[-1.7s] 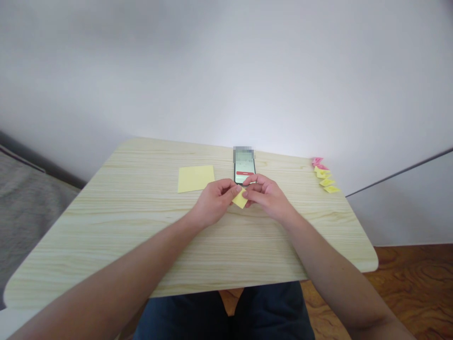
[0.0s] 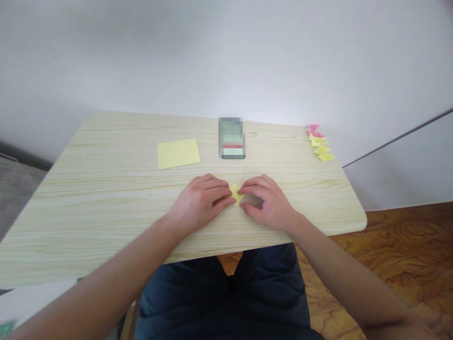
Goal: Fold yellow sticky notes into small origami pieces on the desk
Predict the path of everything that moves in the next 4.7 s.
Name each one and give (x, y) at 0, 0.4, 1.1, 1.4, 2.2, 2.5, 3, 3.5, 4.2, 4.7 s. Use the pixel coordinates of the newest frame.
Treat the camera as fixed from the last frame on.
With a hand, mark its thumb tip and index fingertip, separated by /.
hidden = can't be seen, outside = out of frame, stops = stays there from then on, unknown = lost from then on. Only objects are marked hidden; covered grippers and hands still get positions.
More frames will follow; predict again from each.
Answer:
left hand: (232, 201)/(234, 198) (227, 202)/(236, 196) (229, 196)/(232, 196) (227, 196)/(228, 196) (224, 196)/(224, 199) (228, 192)/(223, 197) (228, 190)/(223, 195) (229, 191)/(235, 190) (219, 199)/(230, 191) (228, 191)/(228, 190)
right hand: (244, 203)/(238, 194) (240, 202)/(238, 195) (243, 199)/(240, 198) (242, 195)/(241, 196) (245, 192)/(243, 195) (243, 191)/(245, 192) (242, 190)/(246, 192) (248, 193)/(244, 191) (249, 199)/(240, 191) (240, 201)/(238, 188)

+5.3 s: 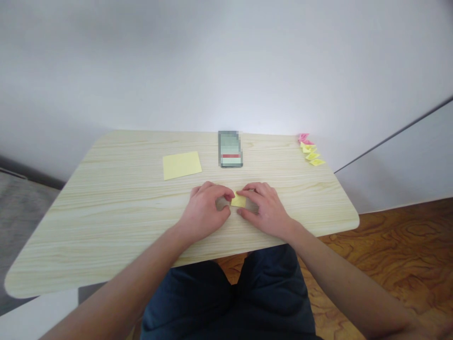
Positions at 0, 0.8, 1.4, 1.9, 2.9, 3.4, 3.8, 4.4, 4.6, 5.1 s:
folded yellow sticky note: (239, 200) (240, 185) (230, 172) (227, 176) (226, 174) stops
left hand: (226, 205)/(234, 200) (233, 184)/(235, 185) (228, 173)/(225, 173) (223, 174)/(220, 174) (220, 171)/(221, 170) (220, 170)/(221, 170) (218, 171)/(221, 171) (222, 173)/(221, 168) (221, 171)/(220, 172) (226, 176)/(226, 178)
right hand: (240, 211)/(237, 193) (243, 188)/(243, 190) (230, 174)/(231, 175) (230, 173)/(230, 173) (234, 171)/(237, 169) (233, 167)/(233, 174) (234, 167)/(233, 173) (235, 168)/(233, 173) (235, 168)/(233, 173) (229, 174)/(229, 174)

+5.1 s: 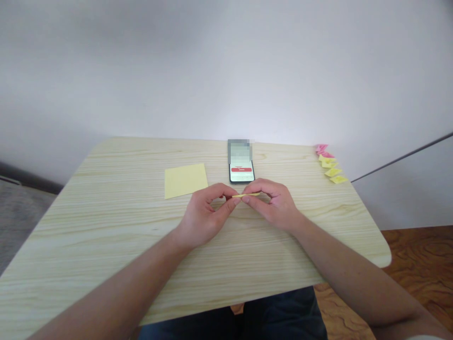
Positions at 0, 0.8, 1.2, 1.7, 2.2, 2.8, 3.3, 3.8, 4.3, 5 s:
folded yellow sticky note: (243, 195) (242, 200) (241, 196) (242, 193) (244, 183) (240, 177) (241, 181) (243, 181) (243, 184) (246, 184)
left hand: (240, 201)/(240, 202) (238, 199)/(235, 204) (239, 195)/(234, 199) (240, 191)/(236, 193) (247, 197)/(238, 202) (244, 185)/(234, 195) (241, 188)/(238, 193) (239, 189)/(240, 190) stops
right hand: (245, 199)/(244, 199) (247, 198)/(247, 200) (246, 195)/(245, 196) (247, 192)/(248, 193) (251, 189)/(251, 190) (249, 186)/(247, 176) (251, 187)/(249, 182) (252, 190)/(250, 184) (252, 190)/(251, 183) (251, 191)/(254, 187)

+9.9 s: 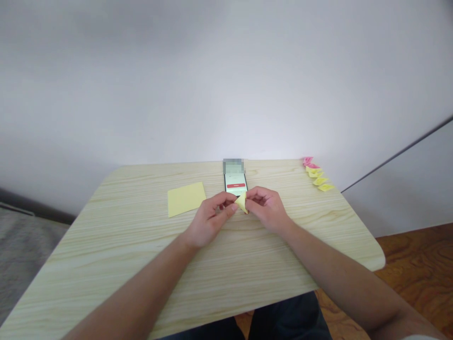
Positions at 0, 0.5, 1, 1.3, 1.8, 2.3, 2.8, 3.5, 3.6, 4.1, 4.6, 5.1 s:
left hand: (238, 207)/(239, 206) (238, 207)/(239, 201) (237, 205)/(236, 207) (236, 203)/(234, 201) (236, 207)/(239, 206) (236, 210)/(238, 212) (236, 211)/(237, 215) (236, 204)/(236, 201) (236, 204)/(236, 201) (237, 203)/(238, 201) (237, 203)/(238, 196) (234, 203)/(238, 205)
right hand: (243, 203)/(243, 201) (243, 201)/(247, 204) (241, 205)/(243, 203) (238, 207)/(243, 207) (240, 208)/(241, 205) (243, 212)/(243, 210) (245, 212)/(244, 211) (248, 204)/(247, 201) (245, 202)/(245, 200) (241, 203)/(243, 202) (239, 205)/(239, 207) (238, 200)/(241, 203)

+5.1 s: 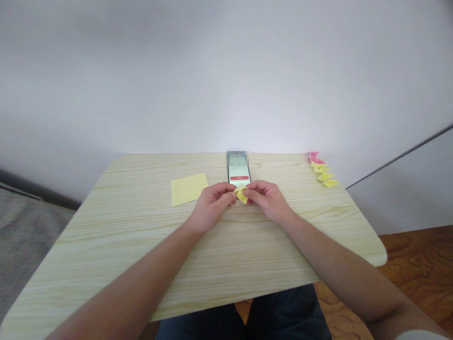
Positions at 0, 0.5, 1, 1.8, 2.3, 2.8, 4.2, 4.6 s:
left hand: (237, 194)/(241, 197) (239, 195)/(243, 195) (241, 197)/(243, 196) (236, 193)/(241, 198) (240, 196)/(241, 197) (237, 196)/(237, 197) (239, 203)/(234, 211) (237, 201)/(234, 207)
right hand: (242, 192)/(244, 195) (242, 192)/(245, 197) (242, 193)/(249, 202) (244, 193)/(249, 201) (246, 196)/(250, 203) (249, 196)/(246, 201) (246, 199)/(252, 207) (246, 200)/(250, 208)

